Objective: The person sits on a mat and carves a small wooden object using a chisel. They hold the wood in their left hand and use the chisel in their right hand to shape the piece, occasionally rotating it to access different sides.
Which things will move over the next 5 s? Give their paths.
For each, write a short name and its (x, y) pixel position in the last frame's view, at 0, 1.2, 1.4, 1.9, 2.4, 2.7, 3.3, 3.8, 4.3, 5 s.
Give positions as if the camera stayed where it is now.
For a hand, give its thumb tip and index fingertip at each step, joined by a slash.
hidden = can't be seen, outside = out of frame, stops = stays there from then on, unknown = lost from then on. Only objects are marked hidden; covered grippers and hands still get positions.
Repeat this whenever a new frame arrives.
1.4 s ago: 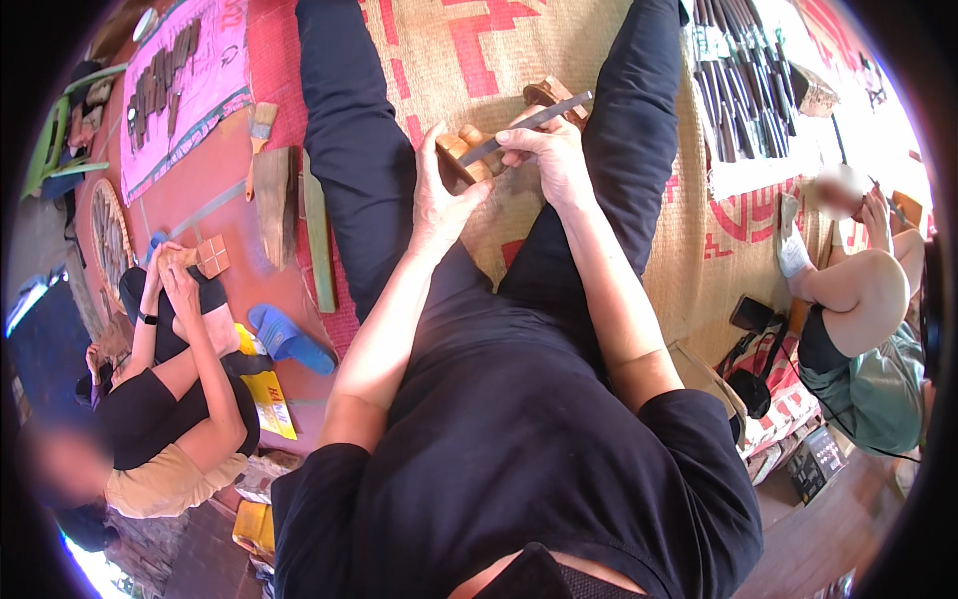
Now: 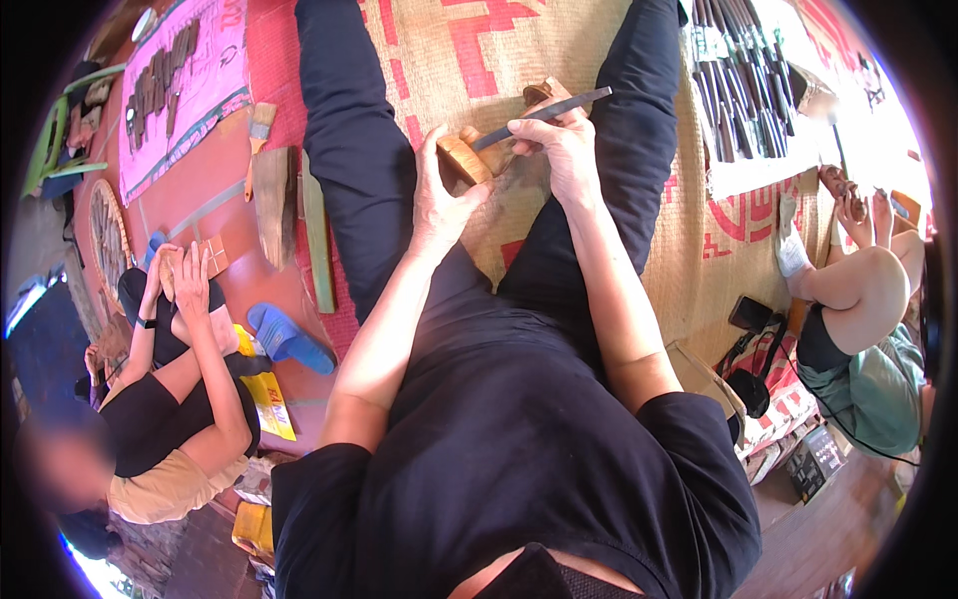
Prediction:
carved wooden figurine: (504, 136) (508, 137) (507, 138) (511, 141) (510, 143) (515, 142) (515, 147) (519, 155) (510, 136) (505, 130)
flat dark metal chisel: (540, 117) (529, 109) (539, 111) (527, 109) (530, 113) (520, 113) (528, 111) (543, 133) (545, 132) (530, 129)
left hand: (489, 185)/(444, 128) (490, 185)/(447, 132) (491, 186)/(449, 133) (494, 195)/(452, 138) (498, 199)/(454, 141) (498, 199)/(454, 141) (499, 203)/(460, 146) (508, 211)/(456, 143) (497, 191)/(458, 143) (495, 188)/(456, 138)
right hand: (516, 121)/(527, 120) (502, 117)/(516, 114) (510, 119)/(524, 111) (500, 121)/(517, 110) (502, 124)/(518, 115) (495, 125)/(510, 114) (501, 123)/(515, 111) (524, 139)/(537, 130) (520, 140)/(528, 136) (509, 140)/(518, 134)

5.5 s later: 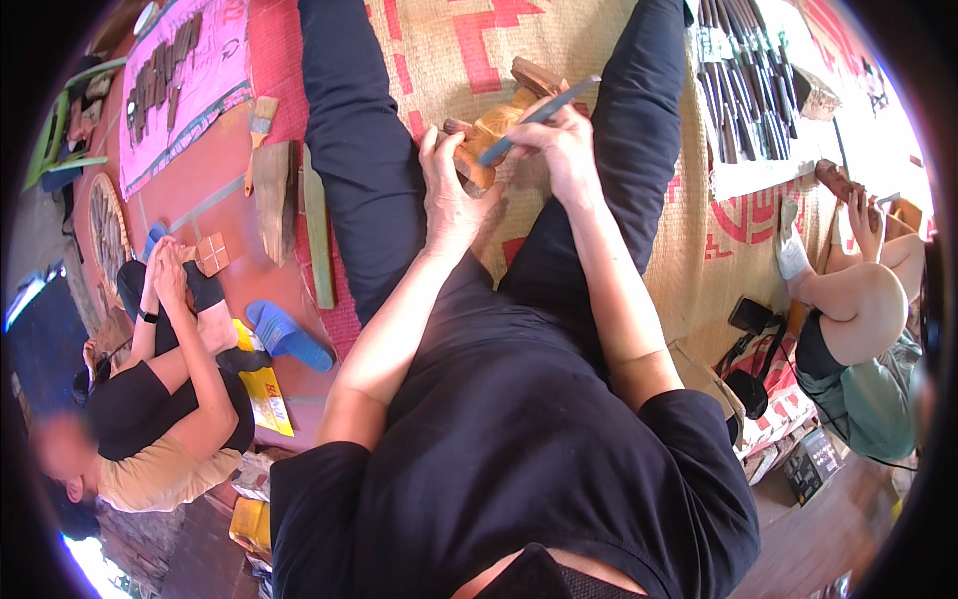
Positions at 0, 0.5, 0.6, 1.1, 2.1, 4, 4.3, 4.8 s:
flat dark metal chisel: (539, 118) (536, 111) (524, 117) (535, 112) (533, 120) (526, 110) (524, 106) (515, 113)
right hand: (515, 128)/(525, 122) (508, 125)/(519, 119) (501, 131)/(512, 124) (509, 125)/(520, 117) (506, 134)/(516, 126) (504, 123)/(516, 115) (500, 120)/(513, 112) (492, 130)/(505, 120)

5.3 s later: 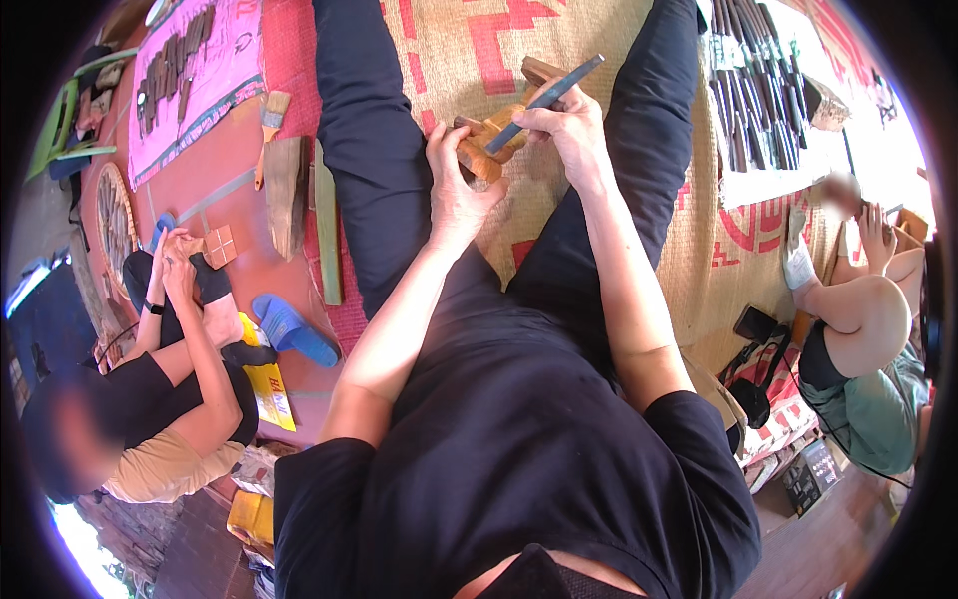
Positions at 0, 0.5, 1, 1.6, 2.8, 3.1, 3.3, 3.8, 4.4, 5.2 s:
flat dark metal chisel: (543, 103) (516, 115) (542, 106) (532, 109) (519, 117) (542, 106) (522, 110) (539, 98) (531, 104) (537, 94)
left hand: (502, 181)/(468, 129) (498, 183)/(463, 131) (500, 181)/(466, 129) (500, 182)/(465, 129) (497, 180)/(462, 130) (497, 177)/(462, 126) (496, 180)/(464, 130) (494, 173)/(466, 124) (494, 170)/(461, 124) (496, 169)/(449, 117)
right hand: (518, 114)/(531, 108) (494, 131)/(509, 121) (516, 115)/(531, 110) (508, 123)/(521, 115) (497, 133)/(512, 124) (521, 112)/(533, 105) (496, 126)/(510, 120) (515, 109)/(531, 107) (511, 109)/(525, 109) (508, 103)/(521, 101)

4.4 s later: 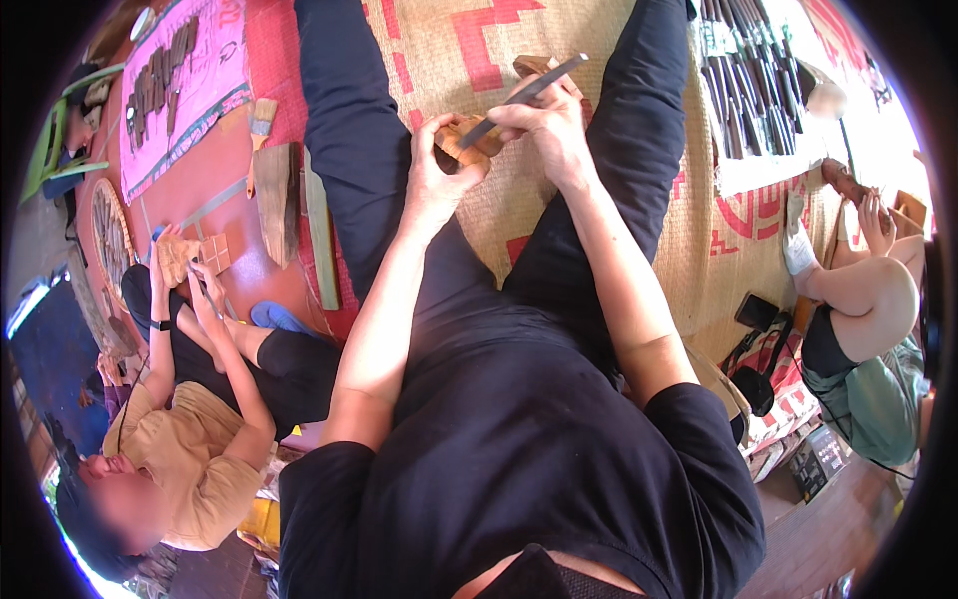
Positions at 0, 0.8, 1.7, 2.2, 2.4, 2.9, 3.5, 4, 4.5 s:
left hand: (488, 167)/(453, 121) (489, 166)/(440, 115) stops

